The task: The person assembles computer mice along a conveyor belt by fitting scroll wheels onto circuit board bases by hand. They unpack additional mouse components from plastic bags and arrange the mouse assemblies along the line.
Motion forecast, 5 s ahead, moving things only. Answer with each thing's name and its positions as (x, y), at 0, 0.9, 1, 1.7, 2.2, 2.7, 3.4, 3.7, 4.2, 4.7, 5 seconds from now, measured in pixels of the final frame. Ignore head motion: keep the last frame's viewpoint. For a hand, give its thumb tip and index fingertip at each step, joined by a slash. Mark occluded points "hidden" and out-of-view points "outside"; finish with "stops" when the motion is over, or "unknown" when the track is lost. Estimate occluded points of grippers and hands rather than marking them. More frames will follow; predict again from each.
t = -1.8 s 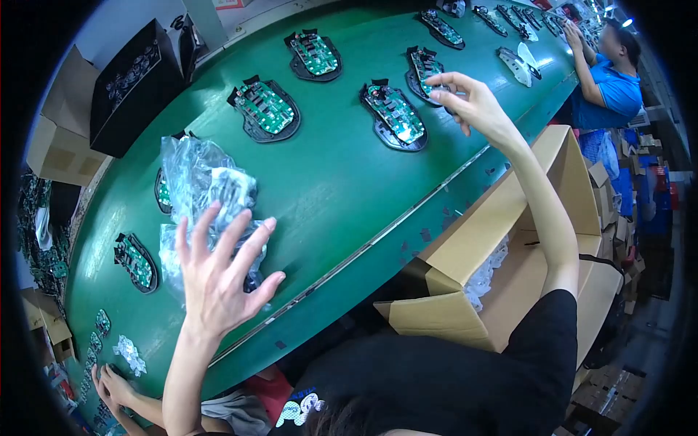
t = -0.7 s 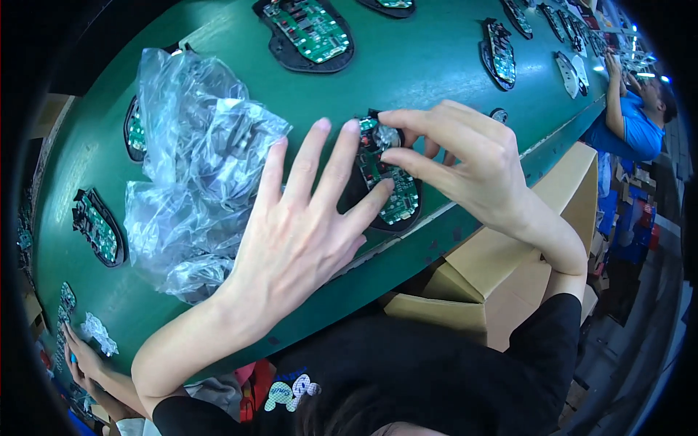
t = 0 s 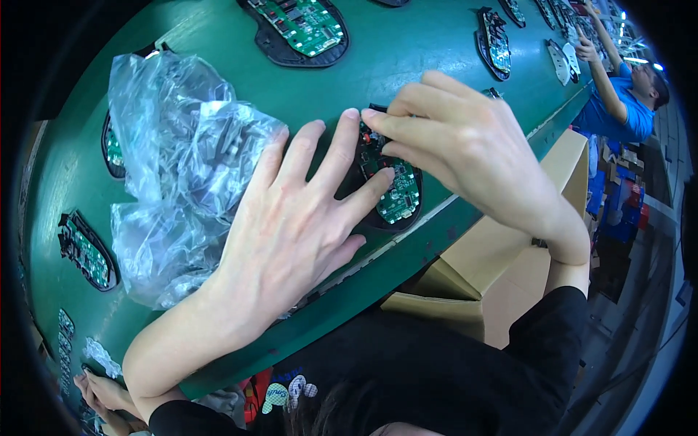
mouse base with circuit board: (389, 174) (374, 179) (371, 179) (366, 178) (368, 181) (386, 180) (479, 13) outside stops
mouse base with circuit board: (493, 44) (493, 44) (493, 44) (493, 44) (493, 44) (493, 44) (493, 44) (518, 53) (391, 156) (359, 203) (361, 201)
scroll wheel: (380, 135) (339, 182) (339, 182) (339, 182) (339, 182) (339, 182) hidden hidden hidden hidden hidden
scroll wheel: (494, 95) (494, 95) (494, 95) (494, 95) (494, 95) (494, 95) (512, 118) (542, 100) (519, 131) (366, 165) (359, 170)
left hand: (337, 237)/(379, 178) (316, 243)/(373, 193) (318, 243)/(374, 192) (315, 241)/(375, 191) (313, 243)/(369, 195) (326, 236)/(384, 188) (449, 6)/(466, 4) (514, 58)/(525, 36) (386, 200)/(422, 146) (317, 266)/(355, 207) (310, 262)/(351, 210)
right hand: (402, 143)/(375, 112) (417, 208)/(425, 194) (411, 210)/(421, 195) (408, 207)/(414, 197) (417, 215)/(411, 196) (435, 224)/(421, 201) (510, 123)/(509, 107) (535, 109)/(549, 89) (509, 153)/(527, 118) (377, 186)/(363, 149) (376, 185)/(350, 148)

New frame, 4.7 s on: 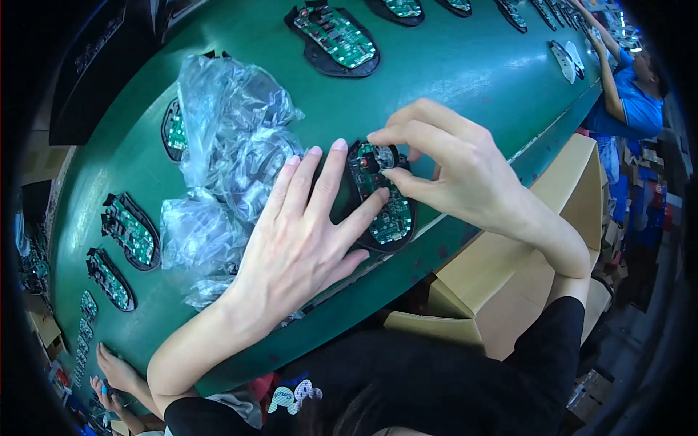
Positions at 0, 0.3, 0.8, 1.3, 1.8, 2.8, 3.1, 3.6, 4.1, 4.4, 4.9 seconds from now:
mouse base with circuit board: (382, 196) (383, 194) (385, 193) (384, 195) (383, 191) (365, 196) (370, 196) (374, 194) (378, 196) (396, 203) (487, 117)
mouse base with circuit board: (335, 40) (335, 40) (335, 40) (335, 40) (335, 40) (335, 40) (335, 40) (335, 40) (335, 40) (335, 40) (365, 39)
scroll wheel: (384, 157) (378, 161) (377, 159) (379, 166) (346, 197) (346, 197) (346, 197) (346, 197) hidden hidden hidden
left hand: (346, 252)/(377, 194) (340, 248)/(374, 197) (341, 246)/(376, 197) (341, 243)/(375, 196) (332, 247)/(377, 203) (316, 233)/(371, 204) (314, 234)/(371, 206) (321, 234)/(373, 206) (339, 238)/(377, 200) (354, 224)/(403, 145) (385, 74)/(400, 0)
right hand: (393, 173)/(380, 142) (393, 173)/(370, 142) (396, 178)/(382, 146) (403, 185)/(388, 155) (435, 180)/(423, 161) (407, 221)/(417, 212) (418, 219)/(426, 212) (420, 232)/(408, 211) (422, 240)/(421, 201) (398, 241)/(408, 177) (470, 151)/(500, 115)

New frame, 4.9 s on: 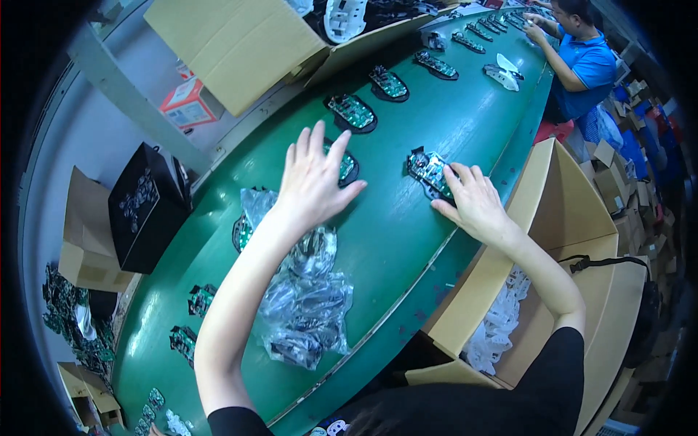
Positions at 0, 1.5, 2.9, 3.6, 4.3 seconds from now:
clear plastic bags of parts: (303, 289) (282, 306) (238, 328) stops
mouse base with circuit board: (433, 177) (354, 104) stops
mouse base with circuit board: (336, 163) (349, 229) (339, 266) stops
left hand: (353, 183)/(342, 131) (330, 321)/(325, 281) (165, 201)/(155, 186) (163, 211)/(164, 201) (165, 211)/(160, 197)
right hand: (435, 206)/(445, 169) (361, 262)/(345, 210) (397, 235)/(379, 203) (385, 228)/(374, 203) (392, 221)/(382, 202)

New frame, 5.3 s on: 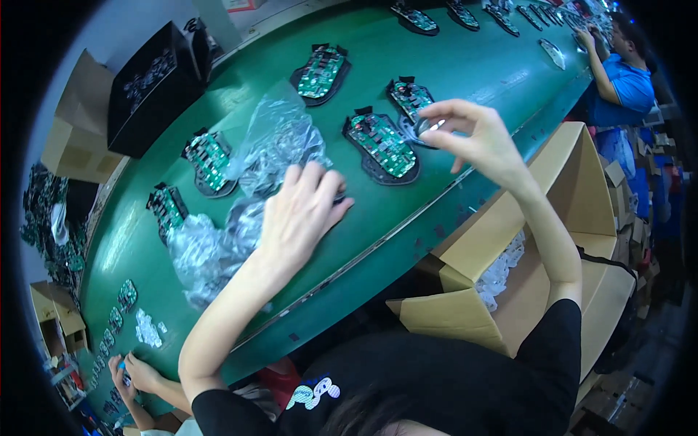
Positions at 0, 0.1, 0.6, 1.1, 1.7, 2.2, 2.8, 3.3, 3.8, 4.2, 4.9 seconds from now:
mouse base with circuit board: (412, 106) (412, 106) (412, 106) (383, 166) (382, 161) (385, 155) (386, 151) (393, 134) (395, 129) (399, 124) (405, 125)
mouse base with circuit board: (382, 145) (382, 145) (358, 148) (306, 151) stops
scroll wheel: (423, 128) (442, 121) (437, 117) (401, 158) (379, 144) stops
left hand: (343, 207)/(335, 189) (330, 217)/(331, 191) (367, 200)/(388, 168) (366, 218)/(385, 173) (360, 215)/(382, 168) (361, 212)/(385, 167) (363, 208)/(387, 166) (362, 201)/(395, 155) (366, 201)/(400, 156) (368, 200)/(401, 154) (372, 198)/(407, 151)
right hand: (421, 141)/(415, 120) (440, 127)/(433, 110) (435, 121)/(427, 107) (399, 162)/(390, 140) (392, 147)/(366, 120) (390, 145)/(372, 122) (421, 133)/(390, 106) (424, 180)/(426, 167) (422, 173)/(425, 165) (422, 170)/(426, 161) (436, 178)/(429, 158)

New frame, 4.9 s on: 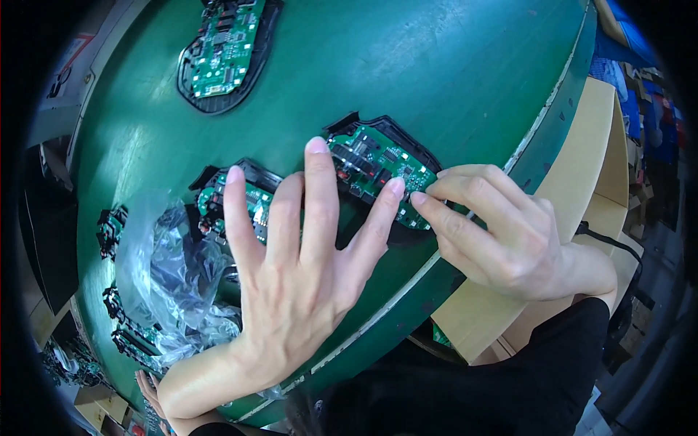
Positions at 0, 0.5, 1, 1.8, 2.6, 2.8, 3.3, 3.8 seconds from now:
mouse base with circuit board: (382, 174) (391, 251) hidden hidden hidden hidden hidden hidden
mouse base with circuit board: (240, 203) (240, 203) (274, 212) (257, 203) stops
mouse base with circuit board: (227, 52) (227, 52) (227, 52) (227, 52) (426, 198) (425, 195) (439, 189) (436, 189)
scroll wheel: hidden hidden hidden (334, 255) (443, 160) (431, 150) (439, 141) (426, 139)
left hand: (344, 251)/(388, 184) (350, 262)/(386, 182) (315, 293)/(327, 252) (179, 226)/(119, 156) (387, 278)/(435, 229) (381, 261)/(431, 219) (394, 258)/(441, 210) (392, 252)/(437, 204)
right hand: (437, 218)/(428, 198) (420, 254)/(428, 204) outside (337, 314)/(296, 260) (466, 163)/(447, 137) (461, 139)/(441, 128) (465, 161)/(454, 128) (455, 176)/(443, 137)

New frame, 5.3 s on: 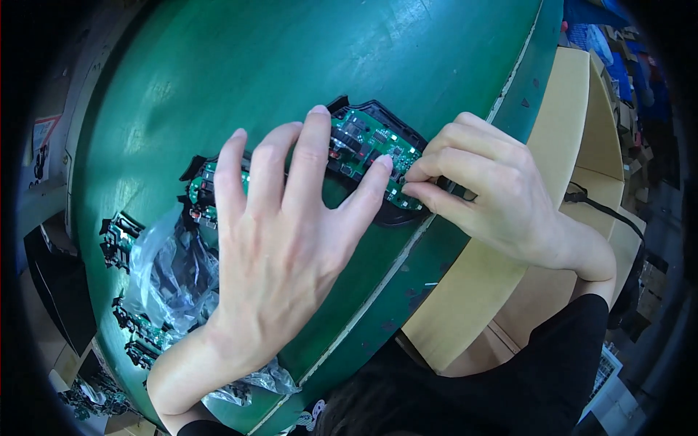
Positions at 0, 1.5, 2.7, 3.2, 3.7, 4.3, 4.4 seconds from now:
clear plastic bags of parts: (180, 283) (180, 283) (180, 283) (234, 319) (216, 346) (198, 349) (198, 349)
mouse base with circuit board: (213, 191) (213, 191) (213, 191) (213, 191) (213, 191) (309, 241) (317, 238)
mouse base with circuit board: (376, 158) (392, 167) (192, 14) (71, 139) stops
scroll wheel: (216, 264) (216, 264) (216, 264) (250, 220) (329, 140) (289, 237) (263, 246)
left hand: (335, 212)/(375, 160) (348, 201)/(394, 148) (228, 319)/(145, 260) (285, 266)/(214, 212) (232, 338)/(221, 324) (300, 310)/(277, 272) (306, 308)/(291, 270)
right hand: (418, 191)/(420, 176) (444, 195)/(447, 170) (241, 45)/outside (272, 234)/(254, 197) (325, 153)/(314, 95) (303, 255)/(267, 213) (288, 257)/(244, 228)

